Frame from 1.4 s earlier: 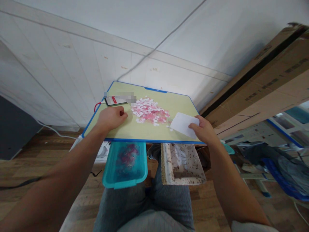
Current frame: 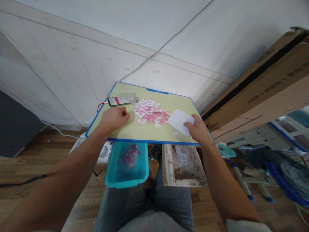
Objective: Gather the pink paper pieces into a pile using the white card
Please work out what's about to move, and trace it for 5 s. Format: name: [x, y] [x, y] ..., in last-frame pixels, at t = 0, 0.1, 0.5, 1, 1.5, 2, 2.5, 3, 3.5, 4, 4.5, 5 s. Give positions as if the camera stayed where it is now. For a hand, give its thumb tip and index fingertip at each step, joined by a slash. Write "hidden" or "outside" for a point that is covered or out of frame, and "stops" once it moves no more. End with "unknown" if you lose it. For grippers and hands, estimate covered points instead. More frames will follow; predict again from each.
white card: [181, 122] [176, 122] [174, 125] [186, 129] [195, 130] [192, 132] [196, 137] [181, 129] [179, 124] [182, 128] [183, 129] [187, 128]
white paper scrap: [176, 133] [176, 133] [176, 134] [177, 134] [177, 134] [177, 135] [182, 143] hidden hidden hidden hidden hidden
right hand: [186, 123]/[188, 121] [182, 124]/[184, 122] [180, 125]/[182, 123] [192, 130]/[193, 129] [202, 131]/[203, 129] [199, 133]/[199, 131] [204, 136]/[203, 133] [187, 130]/[189, 129] [184, 125]/[186, 124] [189, 129]/[190, 129] [189, 129]/[191, 129] [191, 129]/[193, 128]

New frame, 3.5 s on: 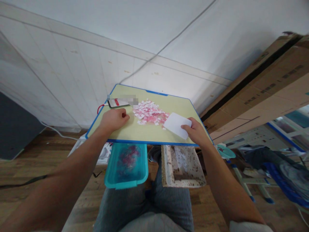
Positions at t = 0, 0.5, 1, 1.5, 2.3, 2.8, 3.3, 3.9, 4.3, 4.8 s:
white card: [178, 126] [181, 130] [181, 130] [185, 129] [186, 129] [189, 131] [183, 127] [189, 132] [190, 134] [194, 138]
white paper scrap: [164, 128] [164, 128] [164, 128] [165, 130] [170, 128] [171, 130] [171, 130] [172, 132] [172, 136] hidden
right hand: [183, 126]/[185, 125] [187, 130]/[189, 130] [188, 131]/[189, 130] [190, 130]/[191, 129] [191, 129]/[193, 128] [194, 132]/[195, 131] [189, 129]/[191, 128] [195, 133]/[197, 132] [196, 135]/[197, 133] [200, 138]/[201, 137]

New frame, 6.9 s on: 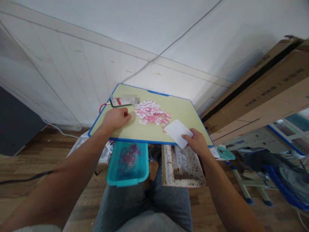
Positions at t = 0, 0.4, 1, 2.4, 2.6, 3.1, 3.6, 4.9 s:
white card: [179, 133] [164, 133] [160, 133] [158, 142] [170, 141] [181, 123] [178, 107] [180, 109]
left hand: [129, 115]/[125, 117] [129, 115]/[126, 117] [128, 115]/[126, 116] [126, 114]/[123, 115] [126, 116]/[124, 117] [128, 114]/[125, 117] [143, 98]/[140, 99] [147, 108]/[140, 111]
right hand: [184, 136]/[186, 137] [170, 136]/[172, 136] [165, 136]/[167, 136] [164, 144]/[166, 142] [175, 143]/[176, 141] [187, 126]/[187, 123] [184, 106]/[182, 104] [185, 109]/[183, 107]

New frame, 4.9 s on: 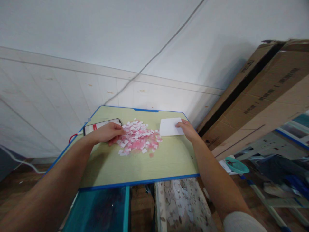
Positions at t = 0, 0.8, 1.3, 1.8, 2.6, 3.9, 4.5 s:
white card: [171, 127] [174, 129] [173, 128] [171, 131] [180, 136] [136, 162] [176, 159]
white paper scrap: hidden hidden hidden hidden hidden [114, 175] [156, 162]
left hand: [127, 133]/[120, 139] [124, 139]/[119, 146] [126, 136]/[120, 141] [124, 126]/[120, 130] [125, 127]/[122, 131] [104, 150]/[105, 149] [104, 150]/[107, 147]
right hand: [177, 126]/[174, 124] [178, 128]/[176, 127] [177, 128]/[175, 127] [176, 130]/[174, 129] [185, 136]/[184, 135] [144, 164]/[144, 162] [185, 163]/[182, 156]

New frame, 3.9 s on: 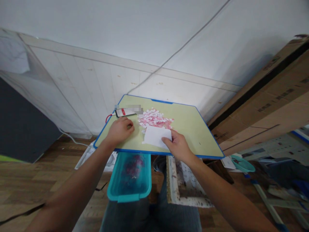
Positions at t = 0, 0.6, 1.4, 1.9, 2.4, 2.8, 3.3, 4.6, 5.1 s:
white card: [158, 137] [188, 139] [180, 137] [188, 139] [193, 140] [196, 140] [200, 147] [191, 131] [192, 131]
white paper scrap: [143, 142] [171, 140] [164, 140] [171, 139] [177, 145] [182, 149] hidden hidden hidden
right hand: [164, 138]/[164, 138] [194, 142]/[193, 139] [185, 140]/[184, 137] [194, 142]/[193, 139] [198, 139]/[197, 137] [203, 141]/[201, 139] [207, 145]/[206, 143] [197, 133]/[195, 129] [197, 133]/[196, 130]

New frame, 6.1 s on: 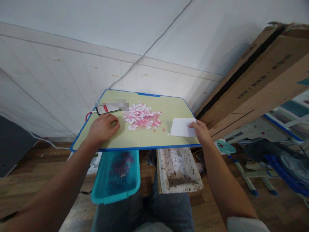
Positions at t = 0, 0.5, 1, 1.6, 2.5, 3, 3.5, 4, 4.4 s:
white card: [183, 127] [185, 132] [185, 133] [168, 126] [161, 127] [169, 127] [178, 127] [182, 134] [183, 135]
white paper scrap: hidden hidden hidden hidden [149, 135] [157, 137] [163, 136] [170, 146] hidden
right hand: [189, 125]/[187, 123] [189, 128]/[187, 127] [190, 129]/[187, 127] [176, 126]/[173, 124] [169, 126]/[167, 124] [173, 126]/[171, 125] [184, 126]/[181, 124] [188, 130]/[186, 129] [188, 132]/[187, 131]

